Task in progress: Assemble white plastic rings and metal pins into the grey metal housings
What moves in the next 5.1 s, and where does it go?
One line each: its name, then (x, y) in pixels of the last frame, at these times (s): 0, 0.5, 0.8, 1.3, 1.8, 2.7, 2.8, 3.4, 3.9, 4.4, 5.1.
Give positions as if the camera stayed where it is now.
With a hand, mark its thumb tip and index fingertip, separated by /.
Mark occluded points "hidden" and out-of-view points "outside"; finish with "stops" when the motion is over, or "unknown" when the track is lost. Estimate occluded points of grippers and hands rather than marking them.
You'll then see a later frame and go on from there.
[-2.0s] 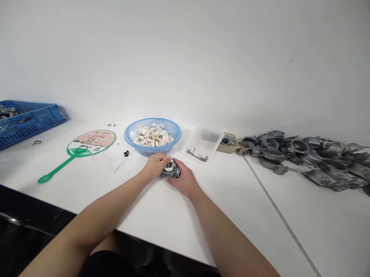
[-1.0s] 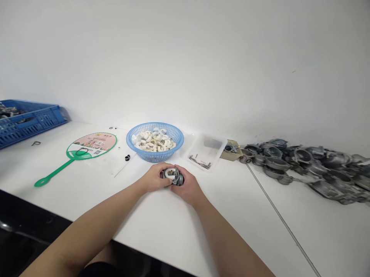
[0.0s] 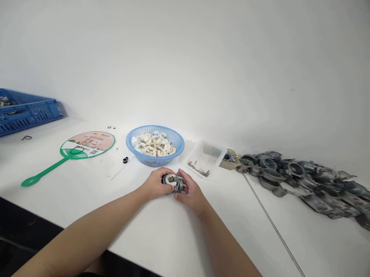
right hand: (175, 193)/(178, 170) (199, 162)/(195, 159) (196, 166)/(189, 165) (195, 167)/(190, 165) (194, 167)/(189, 164) (194, 166)/(188, 168) (194, 167)/(189, 167) (191, 170)/(195, 174) (194, 172)/(196, 174) (195, 174)/(194, 173) (200, 173)/(194, 168)

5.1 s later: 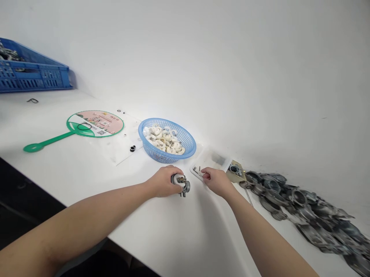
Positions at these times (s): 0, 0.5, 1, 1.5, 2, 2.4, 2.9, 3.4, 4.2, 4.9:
right hand: (208, 180)/(201, 174) (204, 180)/(200, 176) (199, 179)/(198, 180) (200, 181)/(198, 175) (201, 182)/(201, 183) (203, 182)/(202, 184) (207, 184)/(211, 187) (208, 183)/(209, 188) (208, 176)/(203, 176) (209, 184)/(204, 177)

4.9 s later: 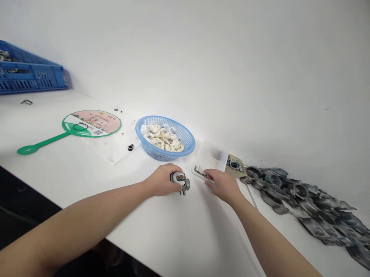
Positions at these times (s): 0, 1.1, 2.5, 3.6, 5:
right hand: (209, 180)/(204, 174) (208, 179)/(204, 175) (207, 177)/(208, 179) (201, 165)/(199, 165) (202, 175)/(197, 173)

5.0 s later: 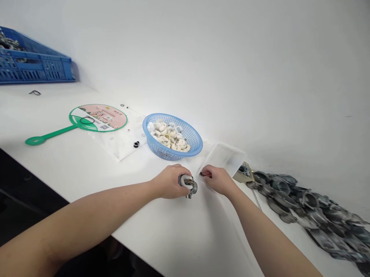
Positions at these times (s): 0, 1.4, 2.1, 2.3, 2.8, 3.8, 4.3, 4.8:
right hand: (208, 177)/(203, 175) (203, 172)/(201, 169) (206, 173)/(202, 165) (207, 173)/(202, 166) (207, 173)/(201, 168) (210, 169)/(203, 166) (213, 167)/(209, 167) (206, 189)/(206, 187)

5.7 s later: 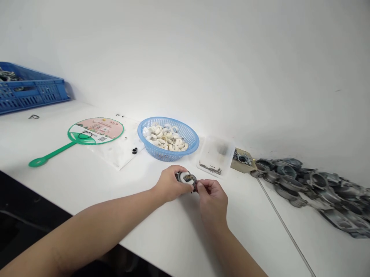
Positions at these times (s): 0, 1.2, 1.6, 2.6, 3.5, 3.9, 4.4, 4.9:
grey metal housing with white plastic ring: (187, 180) (194, 183) (195, 182) (195, 183) (196, 184) (197, 189) (195, 192) (195, 192)
left hand: (193, 188)/(188, 174) (197, 189)/(187, 176) (197, 188)/(188, 176) (197, 187)/(189, 173) (196, 188)/(192, 175) (194, 193)/(195, 180) stops
right hand: (198, 182)/(198, 183) (199, 185)/(197, 185) (199, 184)/(198, 184) (196, 183)/(196, 180) (196, 185)/(195, 185) (195, 189)/(196, 189) stops

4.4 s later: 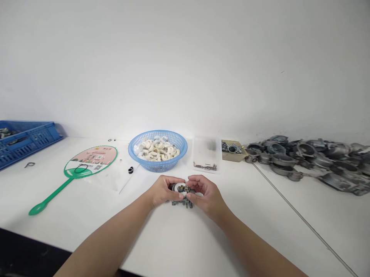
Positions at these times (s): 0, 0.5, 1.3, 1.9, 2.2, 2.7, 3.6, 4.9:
grey metal housing with white plastic ring: (182, 193) (182, 193) (183, 192) (256, 188) outside outside outside hidden
left hand: (185, 198)/(187, 184) (185, 198)/(188, 183) (183, 196)/(187, 179) (176, 185)/(178, 182) (176, 185)/(178, 183) (175, 186)/(177, 183) (174, 181)/(176, 181) (184, 179)/(182, 177)
right hand: (187, 193)/(188, 180) (187, 192)/(188, 179) (184, 203)/(182, 176) (251, 191)/(265, 174) (361, 210)/outside outside (166, 202)/(166, 193) (172, 192)/(168, 176)

